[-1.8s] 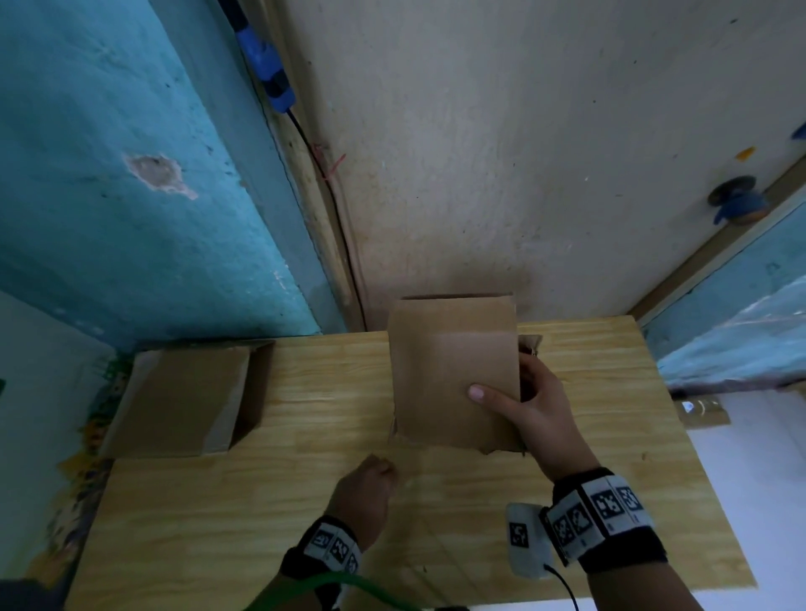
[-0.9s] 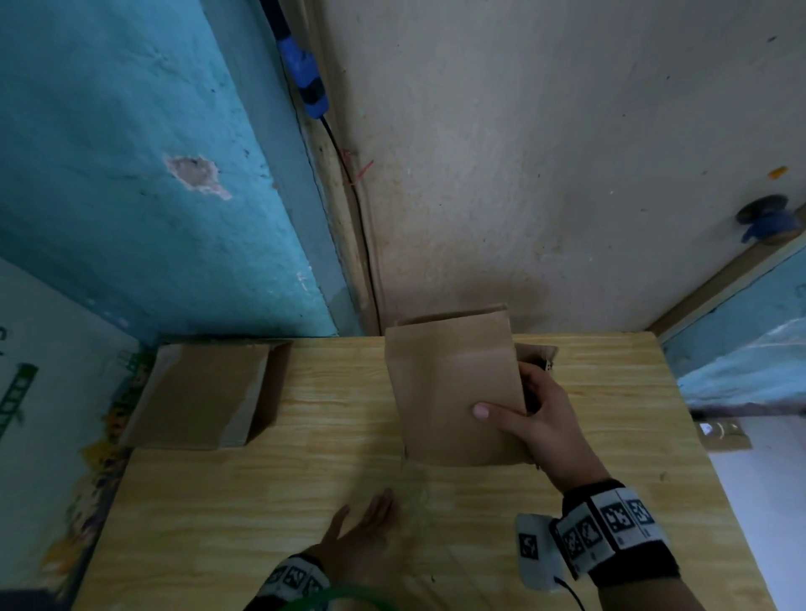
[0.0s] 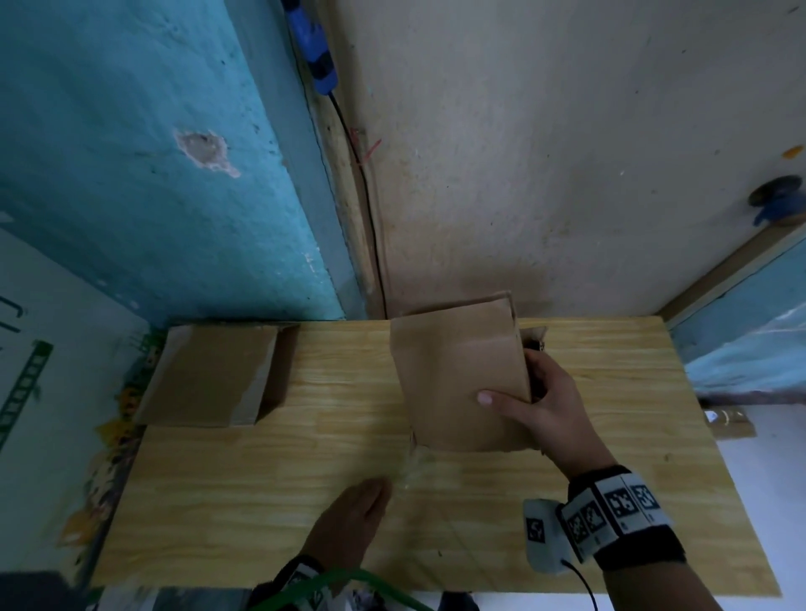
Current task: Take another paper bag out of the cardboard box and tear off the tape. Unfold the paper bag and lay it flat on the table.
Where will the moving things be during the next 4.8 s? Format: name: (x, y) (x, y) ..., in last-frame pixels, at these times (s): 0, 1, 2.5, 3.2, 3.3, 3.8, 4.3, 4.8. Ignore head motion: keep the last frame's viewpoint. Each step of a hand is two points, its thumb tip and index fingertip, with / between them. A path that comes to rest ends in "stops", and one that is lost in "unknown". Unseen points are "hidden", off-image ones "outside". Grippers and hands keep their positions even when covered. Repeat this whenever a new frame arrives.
brown cardboard box: (461, 374) (454, 377) (396, 423) (413, 431) stops
clear tape strip: (411, 469) (405, 471) (301, 399) (367, 391) (378, 391) (405, 396) (383, 374) (388, 353)
left hand: (376, 527)/(381, 518) (363, 500)/(394, 495) (291, 393)/(311, 388) (349, 405)/(369, 387) (364, 413)/(381, 391) (381, 410)/(372, 413) (343, 389)/(351, 390) (345, 371)/(354, 389)
right hand: (482, 398)/(503, 350) (475, 401)/(496, 351) (398, 409)/(434, 396) (430, 416)/(448, 407) (432, 417)/(448, 369) (432, 385)/(424, 380) (455, 350)/(452, 359) (424, 355)/(424, 334)

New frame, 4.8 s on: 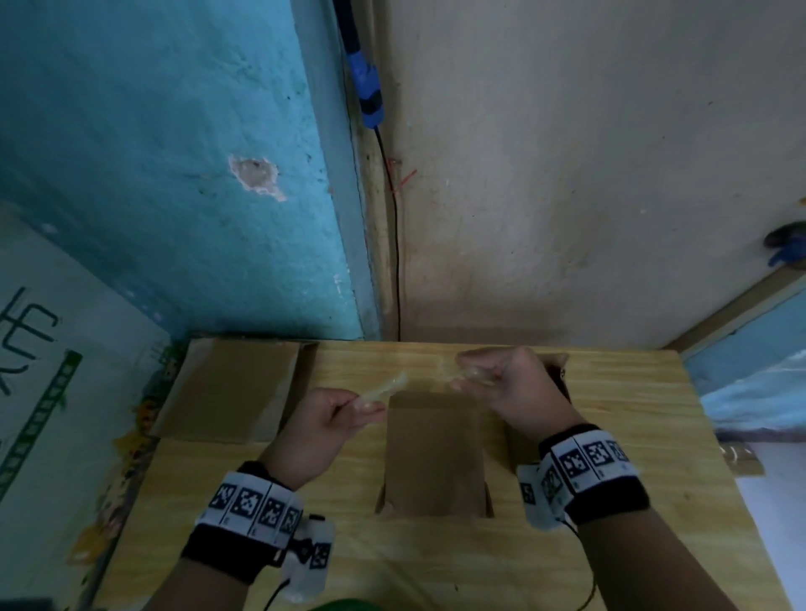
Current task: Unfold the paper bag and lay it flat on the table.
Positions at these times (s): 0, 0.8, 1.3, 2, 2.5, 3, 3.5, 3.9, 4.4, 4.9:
brown cardboard box: (435, 455) (435, 455) (435, 455) (435, 455) (435, 455) (441, 408) (430, 412) (454, 433) (457, 420) (467, 399)
clear tape strip: (422, 379) (450, 406) (403, 427) (369, 470) (352, 490) stops
left hand: (378, 396)/(383, 414) (395, 413)/(404, 397) (397, 423)/(405, 409) (346, 507)/(375, 433) (363, 436)/(366, 429) (407, 427)/(410, 381) (405, 456)/(421, 413) (397, 438)/(402, 415) (414, 467)/(429, 379) (443, 447)/(449, 387)
right hand: (453, 382)/(452, 360) (452, 405)/(454, 417) (406, 455)/(426, 350) (439, 434)/(442, 373) (462, 423)/(455, 396) (469, 404)/(470, 362) (447, 394)/(463, 401) (469, 415)/(503, 387) (511, 385)/(503, 367) (523, 366)/(510, 350)

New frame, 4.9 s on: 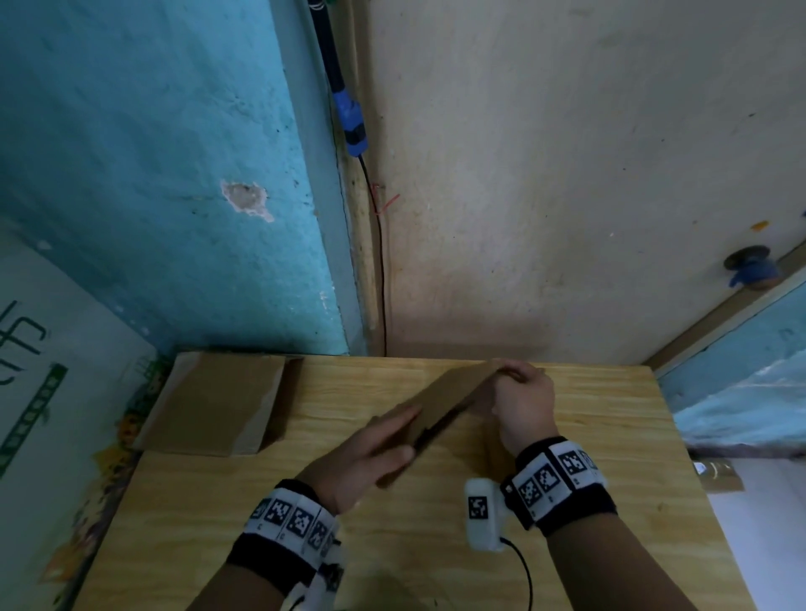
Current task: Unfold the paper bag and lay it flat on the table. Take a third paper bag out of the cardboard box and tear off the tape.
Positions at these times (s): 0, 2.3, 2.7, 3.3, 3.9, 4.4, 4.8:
brown cardboard box: (443, 409) (229, 414) (232, 409) (229, 414) (217, 406) stops
small brown cardboard box: (497, 454) (497, 454) (497, 454) (497, 454) (497, 454) (524, 425) (517, 427)
left hand: (419, 456)/(426, 399) (224, 427)/(217, 410) (229, 433)/(221, 418) (252, 438)/(239, 427) (270, 416)/(256, 415) (310, 411)/(312, 391) (379, 435)/(389, 426)
right hand: (499, 379)/(486, 364) (413, 417)/(408, 414) (425, 412)/(411, 408) (453, 401)/(444, 393) (507, 391)/(497, 390) (495, 407)/(549, 376) (500, 432)/(547, 389)

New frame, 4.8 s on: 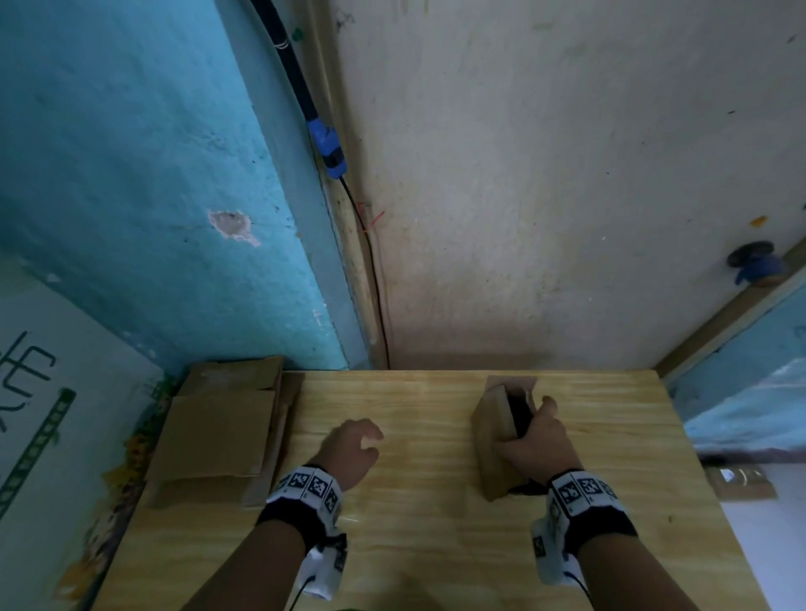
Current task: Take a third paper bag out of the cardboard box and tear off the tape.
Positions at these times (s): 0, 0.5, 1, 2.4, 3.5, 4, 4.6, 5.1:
small brown cardboard box: (508, 438) (449, 440) (451, 449) (434, 468) (459, 439) (480, 438) (465, 450) (456, 466)
short clear tape strip: hidden hidden (436, 431) (421, 452) (367, 437) (388, 436) (356, 415) (327, 424)
left hand: (373, 450)/(383, 440) (418, 437)/(402, 384) (426, 490)/(411, 414) (404, 444)/(405, 449) (377, 445)/(374, 433) (361, 459)/(381, 409) (343, 454)/(357, 393) (332, 423)/(332, 415)
right hand: (493, 443)/(541, 399) (457, 449)/(466, 389) (453, 472)/(469, 372) (438, 507)/(447, 388) (494, 431)/(517, 380) (522, 404)/(516, 417) (481, 411)/(525, 400) (455, 420)/(506, 383)

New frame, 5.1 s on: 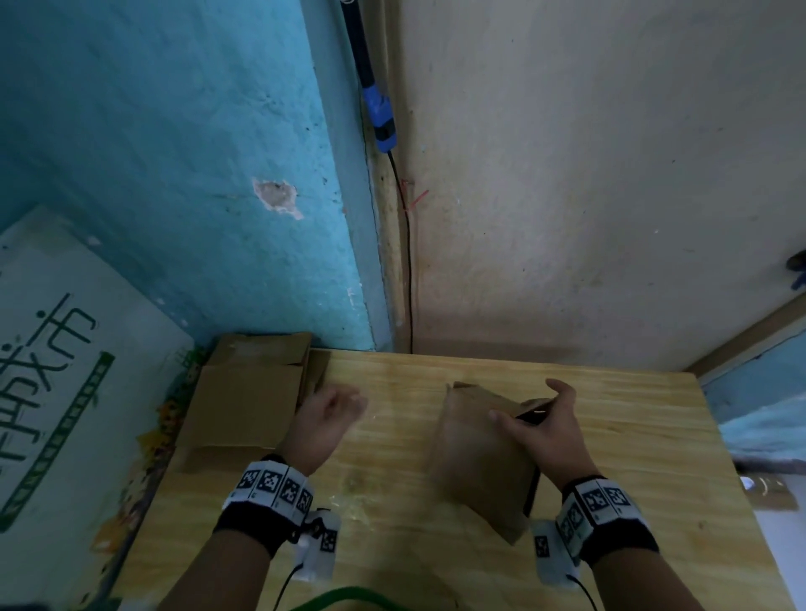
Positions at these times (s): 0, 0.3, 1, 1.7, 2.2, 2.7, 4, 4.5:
small brown cardboard box: (489, 457) (489, 459) (487, 463) (490, 466) (487, 471) (476, 468) (479, 496) (490, 480)
short clear tape strip: (360, 406) (349, 414) (333, 423) (342, 419) hidden hidden hidden hidden
left hand: (366, 405)/(365, 397) (359, 419)/(347, 408) (338, 422)/(340, 392) (350, 414)/(346, 428) (369, 490)/(356, 473) (358, 453)/(378, 451) (417, 457)/(435, 441) (437, 479)/(446, 449)
right hand: (492, 411)/(544, 377) (492, 407)/(540, 376) (493, 408)/(541, 379) (497, 415)/(544, 386) (500, 419)/(540, 394) (488, 417)/(527, 386) (490, 468)/(512, 399) (529, 434)/(545, 406)

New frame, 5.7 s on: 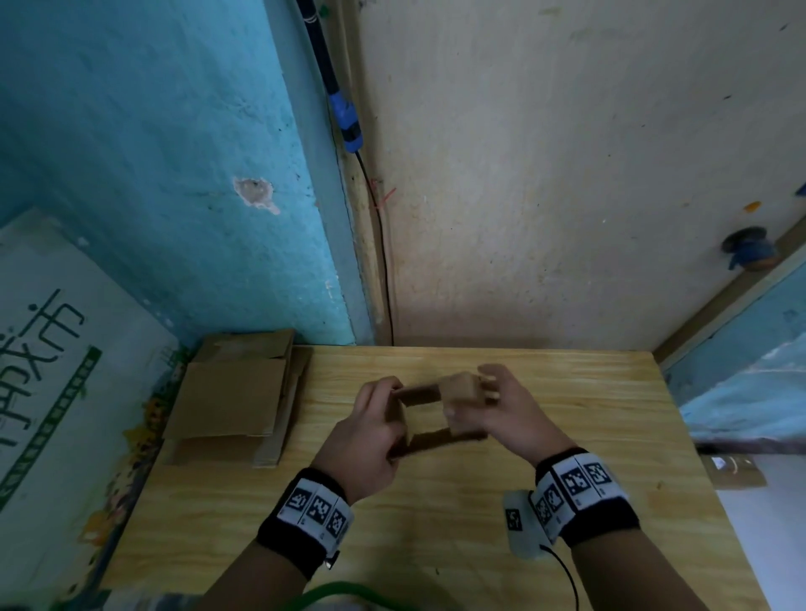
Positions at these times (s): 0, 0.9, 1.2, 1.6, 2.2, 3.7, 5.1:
small brown cardboard box: (441, 412) (443, 403) (434, 399) (402, 396) (243, 397) (242, 403) (237, 401)
left hand: (406, 457)/(405, 445) (393, 436)/(417, 397) (388, 415)/(411, 397) (363, 390)/(376, 379) (208, 409)/(202, 419) (248, 426)/(248, 404) (264, 409)/(249, 382)
right hand: (447, 405)/(474, 366) (507, 389)/(493, 374) (481, 396)/(487, 387) (460, 375)/(481, 351) (442, 379)/(449, 354) (412, 393)/(420, 369) (473, 397)/(468, 372)

